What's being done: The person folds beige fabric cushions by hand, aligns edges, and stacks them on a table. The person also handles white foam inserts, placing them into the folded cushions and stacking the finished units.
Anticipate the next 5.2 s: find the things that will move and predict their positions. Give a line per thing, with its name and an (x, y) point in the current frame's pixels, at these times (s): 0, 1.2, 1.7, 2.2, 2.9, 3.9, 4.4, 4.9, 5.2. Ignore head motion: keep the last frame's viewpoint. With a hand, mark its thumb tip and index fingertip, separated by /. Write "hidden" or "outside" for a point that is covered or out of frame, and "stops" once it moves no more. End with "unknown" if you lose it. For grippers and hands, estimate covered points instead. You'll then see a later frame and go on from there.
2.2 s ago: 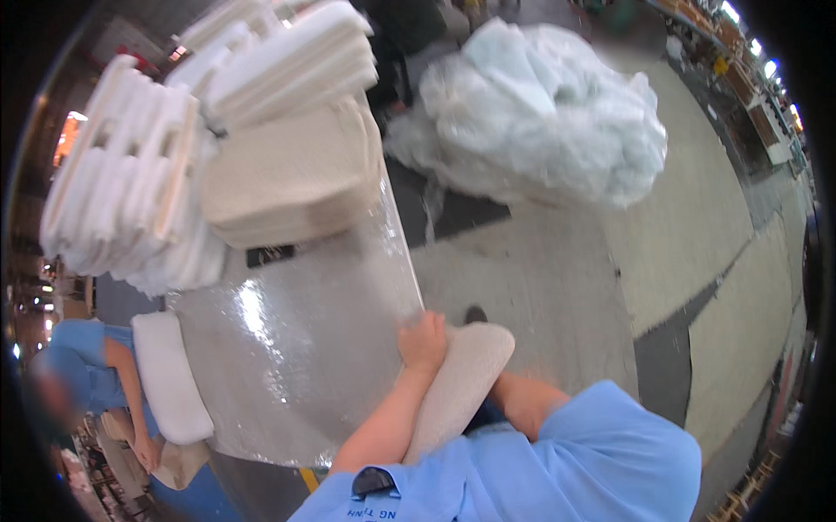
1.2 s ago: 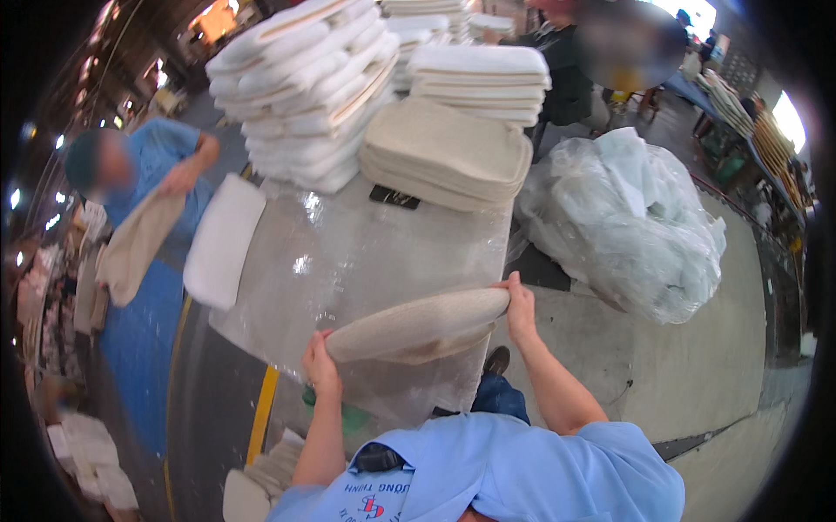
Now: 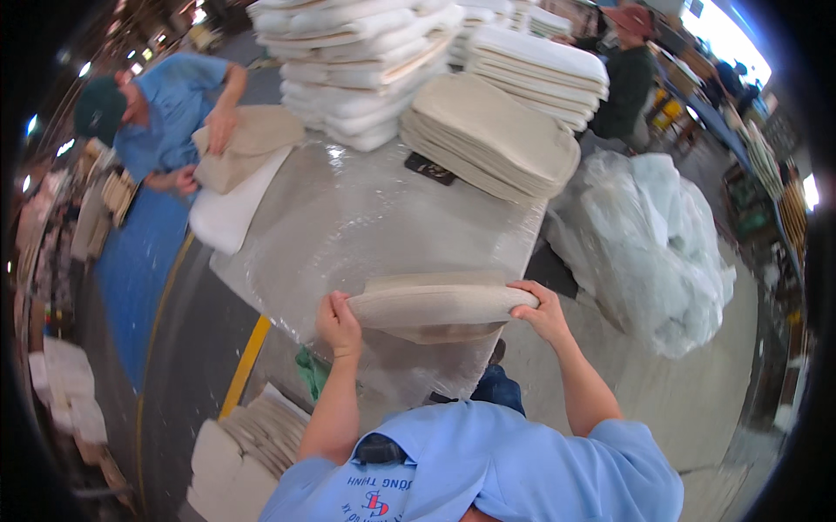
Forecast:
beige fabric cushion with white foam insert: (440, 305) (433, 292) (443, 281) (450, 291) (453, 298) (483, 314) (495, 310) (483, 307) (497, 309)
left hand: (335, 291)/(346, 298) (356, 286)/(357, 284) (330, 304)/(349, 293) (352, 331)/(359, 313) (402, 388)/(391, 362) (491, 234)/(490, 229) (485, 211)/(486, 205) (481, 216)/(483, 211) (494, 216)/(496, 207)
right hand: (507, 313)/(511, 287) (535, 254)/(519, 240) (541, 230)/(522, 244) (539, 226)/(520, 241) (519, 209)/(504, 226) (503, 227)/(505, 210) (498, 205)/(497, 201) (497, 215)/(494, 214) (519, 209)/(510, 205)

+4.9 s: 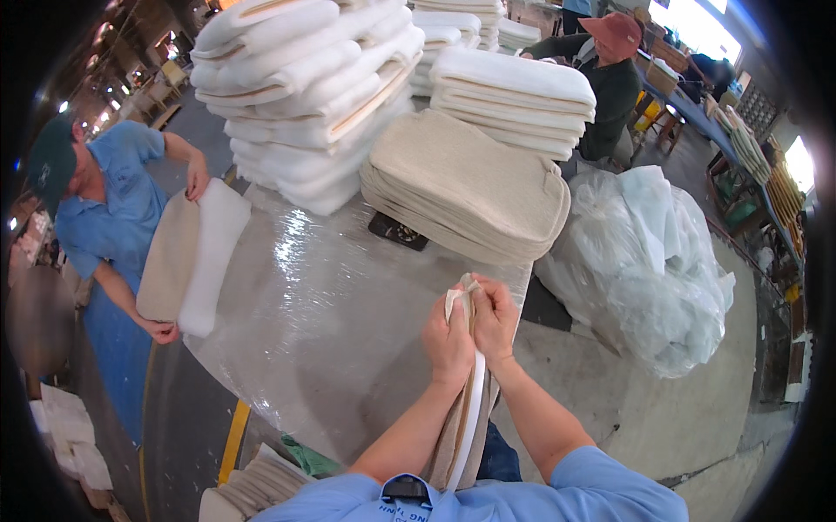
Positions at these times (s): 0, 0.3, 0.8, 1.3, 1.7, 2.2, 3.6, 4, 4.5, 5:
beige fabric cushion with white foam insert: (466, 391) (483, 394) (489, 379) (484, 377) (482, 367) (486, 373) (484, 381) (480, 375) (495, 364) (464, 364)
left hand: (456, 300)/(459, 289) (472, 300)/(473, 285) (436, 278)/(449, 269) (472, 257)/(478, 249) (469, 286)/(469, 266) (482, 281)/(477, 268) (494, 298)/(493, 275) (489, 306)/(499, 281) (479, 280)/(484, 251) (433, 331)/(439, 258)
right hand: (476, 290)/(472, 289) (501, 281)/(490, 276) (498, 230)/(473, 237) (501, 254)/(477, 244) (496, 274)/(485, 252) (492, 276)/(488, 269) (498, 289)/(496, 290) (508, 241)/(494, 248) (529, 254)/(495, 233) (516, 280)/(496, 217)

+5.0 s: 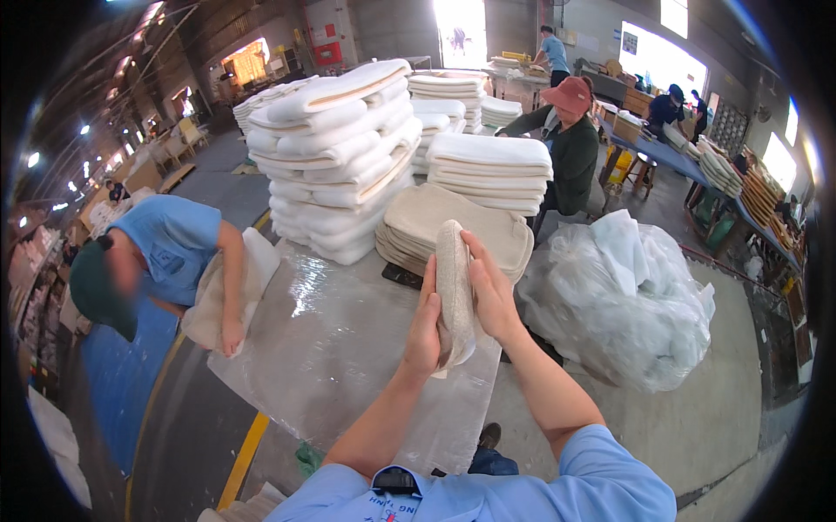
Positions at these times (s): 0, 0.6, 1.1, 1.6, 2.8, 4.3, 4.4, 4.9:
beige fabric cushion with white foam insert: (455, 303) (448, 323) (437, 362) (426, 352) (422, 434) (448, 447) (444, 452) (440, 469)
left hand: (436, 292)/(438, 260) (424, 347)/(416, 295) (429, 361)/(415, 322) (391, 342)/(380, 302) (336, 454)/(336, 449) (418, 424)/(408, 428) stops
right hand: (480, 260)/(469, 234) (477, 276)/(467, 252) (464, 331)/(467, 315) (458, 341)/(439, 296) (486, 380)/(488, 369) (493, 403)/(486, 390) (490, 407)/(487, 394) (435, 416)/(438, 415)

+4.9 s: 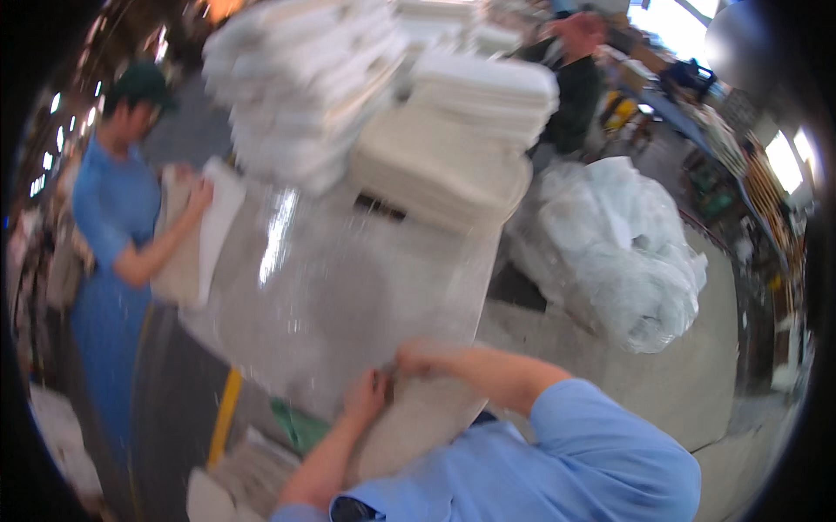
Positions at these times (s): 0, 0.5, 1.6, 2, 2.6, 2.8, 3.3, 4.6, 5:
beige fabric cushion with white foam insert: (415, 424) (419, 429) (423, 417) (420, 420) (424, 417) (424, 417) (426, 421) (421, 408) (414, 406)
left hand: (389, 377)/(380, 377) (384, 380)/(376, 389) (366, 403)/(354, 393) (426, 423)/(407, 401) (353, 455)/(322, 437) (356, 446)/(317, 433) (398, 390)/(381, 373) (362, 381)/(356, 389) (383, 371)/(374, 378)
right hand: (410, 365)/(414, 364) (405, 361)/(408, 358) (417, 366)/(407, 352) (436, 420)/(422, 396) (474, 364)/(480, 336) (462, 371)/(471, 343) (437, 351)/(438, 341) (413, 349)/(416, 346) (405, 359)/(413, 354)

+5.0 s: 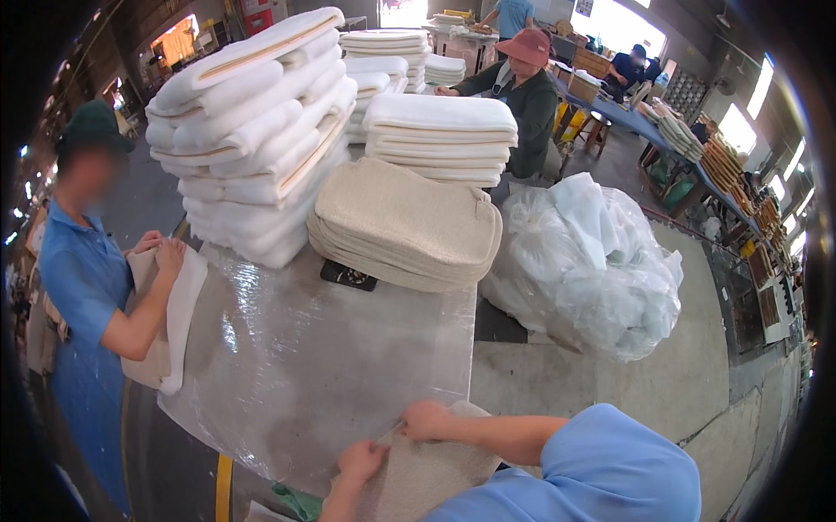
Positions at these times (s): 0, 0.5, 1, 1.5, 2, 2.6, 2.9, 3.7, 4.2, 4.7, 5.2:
beige fabric cushion with white foam insert: (421, 472) (425, 469) (422, 469) (425, 471) (416, 462) (420, 473) (414, 472) (413, 466) (418, 458) (407, 461) (398, 446)
left hand: (382, 445)/(374, 452) (380, 440)/(376, 450) (377, 436)/(372, 447) (380, 439)/(375, 445) (357, 465)/(348, 466) (370, 452)/(361, 456) (361, 456)/(349, 450) (369, 492)/(356, 472) (353, 500)/(337, 492) (333, 484)/(317, 474) (334, 480)/(321, 482)
right hand: (403, 430)/(409, 422) (397, 427)/(402, 422) (388, 433)/(395, 427) (383, 434)/(389, 430) (381, 433)/(386, 428) (386, 438)/(389, 434) (382, 442)/(377, 428) (415, 456)/(398, 442) (453, 433)/(439, 417) (441, 410)/(448, 392) (415, 388)/(420, 349)

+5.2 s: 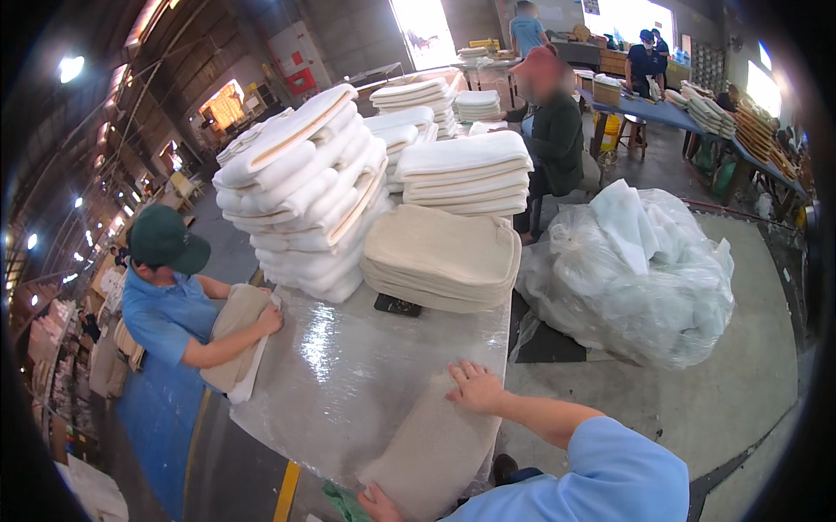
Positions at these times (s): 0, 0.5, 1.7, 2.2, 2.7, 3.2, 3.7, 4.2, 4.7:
beige fabric cushion with white foam insert: (432, 448) (442, 442) (433, 445) (436, 444) (442, 463) (458, 463) (478, 464) (483, 473) (483, 475)
left hand: (372, 475)/(363, 479) (374, 483)/(368, 484) (371, 465)/(366, 471) (368, 469)/(365, 477) (366, 488)/(360, 489) (397, 489)/(386, 484) (436, 463)/(427, 467) (440, 467)/(427, 465) (431, 467)/(420, 477)
right hand: (449, 394)/(455, 361) (411, 510)/(392, 479) (439, 386)/(463, 373) (440, 385)/(462, 377) (466, 401)/(467, 395) (478, 421)/(485, 422) (473, 421)/(467, 411) (460, 450)/(451, 446) (451, 450)/(447, 444)

